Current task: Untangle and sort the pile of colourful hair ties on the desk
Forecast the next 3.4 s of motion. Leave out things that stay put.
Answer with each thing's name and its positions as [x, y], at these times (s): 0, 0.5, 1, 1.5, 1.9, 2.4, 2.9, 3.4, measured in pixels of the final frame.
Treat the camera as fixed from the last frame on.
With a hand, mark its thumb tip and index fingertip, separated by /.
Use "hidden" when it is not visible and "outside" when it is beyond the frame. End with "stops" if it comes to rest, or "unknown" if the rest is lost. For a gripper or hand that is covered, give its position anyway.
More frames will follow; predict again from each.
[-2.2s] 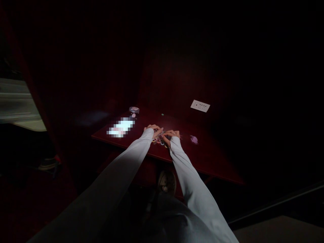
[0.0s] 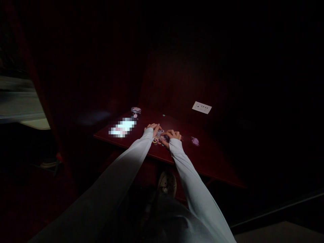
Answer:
left hand: [158, 124]/[161, 131] [159, 126]/[161, 132] [156, 128]/[158, 130] [159, 132]/[160, 133] [160, 135]/[160, 133] [159, 132]/[159, 133] stops
right hand: [160, 137]/[160, 135] [163, 136]/[163, 135] [164, 136]/[164, 136] [168, 135]/[167, 135] [169, 134]/[168, 135] [165, 138]/[164, 138] [167, 136]/[164, 137] [167, 135]/[165, 134]

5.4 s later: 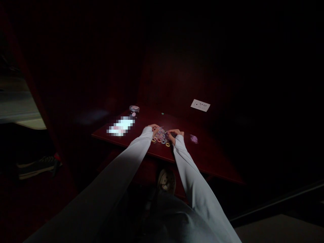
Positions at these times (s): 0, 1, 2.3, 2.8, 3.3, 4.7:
dark hair tie: [166, 132] [183, 134] hidden hidden hidden hidden
dark hair tie: hidden hidden hidden [169, 131] [183, 136] hidden
right hand: [167, 132]/[166, 132] [180, 130]/[178, 131] [164, 134]/[164, 134] [170, 131]/[169, 132] [183, 133]/[182, 134] [165, 132]/[164, 136]

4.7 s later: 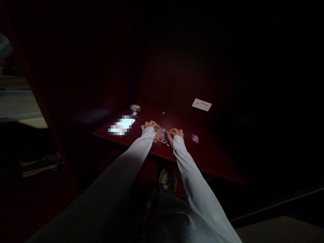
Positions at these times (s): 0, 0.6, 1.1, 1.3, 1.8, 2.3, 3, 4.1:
left hand: [158, 129]/[159, 130] [159, 133]/[159, 134] [158, 130]/[158, 132] [158, 131]/[158, 133] [158, 130]/[159, 132] [160, 127]/[160, 131] [161, 130]/[162, 132] [163, 134]/[163, 136]

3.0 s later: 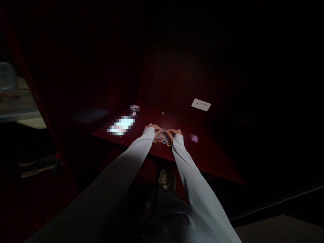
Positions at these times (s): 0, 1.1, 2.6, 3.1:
pink hair tie: [164, 131] [163, 131] [178, 134] hidden
left hand: [161, 130]/[162, 132] [163, 134]/[163, 136] [156, 125]/[160, 126] [156, 126]/[160, 128]
right hand: [166, 129]/[165, 131] [163, 132]/[162, 133] [184, 127]/[180, 136] [174, 129]/[172, 134]

